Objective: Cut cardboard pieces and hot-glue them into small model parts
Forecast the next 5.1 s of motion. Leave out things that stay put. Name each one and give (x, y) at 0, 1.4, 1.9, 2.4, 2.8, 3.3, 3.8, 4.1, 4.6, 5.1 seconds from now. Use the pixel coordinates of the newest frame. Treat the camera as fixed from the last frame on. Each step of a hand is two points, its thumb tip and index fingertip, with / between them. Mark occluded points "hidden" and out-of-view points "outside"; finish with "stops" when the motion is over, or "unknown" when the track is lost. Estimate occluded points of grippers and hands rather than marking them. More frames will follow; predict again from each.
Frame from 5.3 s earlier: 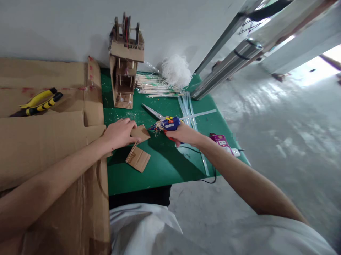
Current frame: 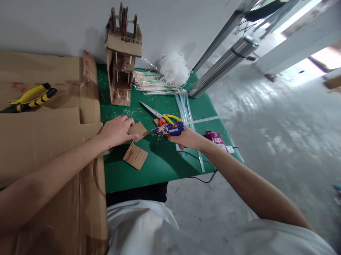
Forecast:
blue hot glue gun: (172, 130) (166, 121) (166, 120) (167, 121) (167, 121) (168, 123) (168, 125) stops
left hand: (138, 135)/(132, 127) (136, 135)/(136, 138) stops
right hand: (169, 139)/(174, 140) (161, 131)/(166, 132) (161, 131)/(166, 131) (162, 131)/(167, 131) (162, 132)/(165, 131) (162, 133)/(165, 133) (164, 135)/(165, 136) (165, 138)/(168, 139) (161, 134)/(164, 131) (161, 134)/(163, 131)

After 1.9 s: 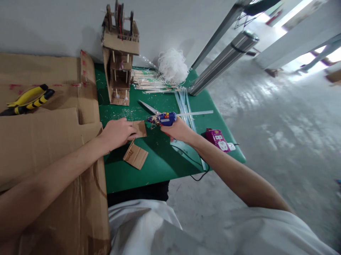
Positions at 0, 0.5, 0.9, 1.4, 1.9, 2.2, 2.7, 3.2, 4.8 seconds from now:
blue hot glue gun: (166, 119) (166, 119) (167, 120) (168, 122) (168, 123) (168, 124) stops
right hand: (161, 130)/(166, 130) (161, 130)/(167, 130) (162, 131)/(165, 130) (162, 132)/(165, 132) (164, 134)/(165, 135) (165, 137)/(168, 138) (161, 133)/(164, 130) (161, 133)/(162, 130) (165, 136)/(166, 138)

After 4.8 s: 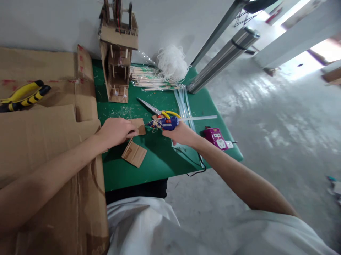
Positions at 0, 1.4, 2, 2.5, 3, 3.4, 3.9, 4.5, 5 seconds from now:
blue hot glue gun: (168, 124) hidden (171, 130) (171, 131) (172, 132) (171, 129) (199, 109) (223, 101) (221, 101)

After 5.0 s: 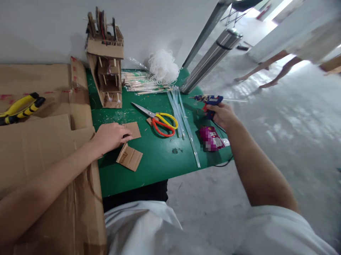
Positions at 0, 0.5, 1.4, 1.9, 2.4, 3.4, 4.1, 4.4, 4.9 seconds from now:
blue hot glue gun: (212, 101) (209, 103) (202, 108) stops
L-shaped cardboard corner piece: (129, 157) (129, 157) (128, 158) (132, 153) (142, 143) (140, 119) (136, 122) stops
left hand: (131, 136)/(130, 136) (131, 136)/(130, 136) (130, 132)/(128, 133) (124, 163)/(141, 135) (138, 140)/(146, 136) (111, 108)/(114, 116) (123, 144)/(129, 143) stops

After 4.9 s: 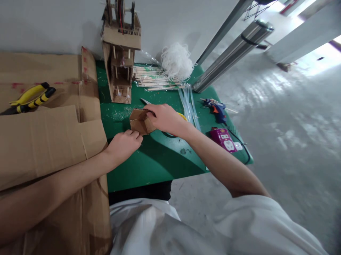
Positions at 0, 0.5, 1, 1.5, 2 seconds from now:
left hand: (132, 141)/(137, 140) (131, 141)/(136, 140) (132, 141)/(136, 141) (131, 140)/(137, 140) (134, 137)/(145, 132)

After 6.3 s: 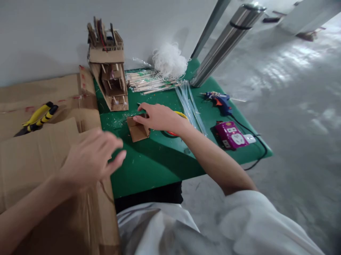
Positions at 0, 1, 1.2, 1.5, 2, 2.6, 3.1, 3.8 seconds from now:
left hand: (121, 143)/(119, 132) (135, 126)/(130, 126) (134, 125)/(129, 125) (133, 124)/(128, 124) (133, 125)/(128, 127) (133, 126)/(129, 127) (133, 126)/(129, 127) (131, 131)/(130, 120)
right hand: (135, 119)/(140, 113) (148, 128)/(150, 129) (148, 129)/(149, 128) (148, 129)/(149, 128) (148, 129)/(149, 129) (148, 128)/(149, 130) (147, 128)/(148, 129) (146, 128)/(148, 125)

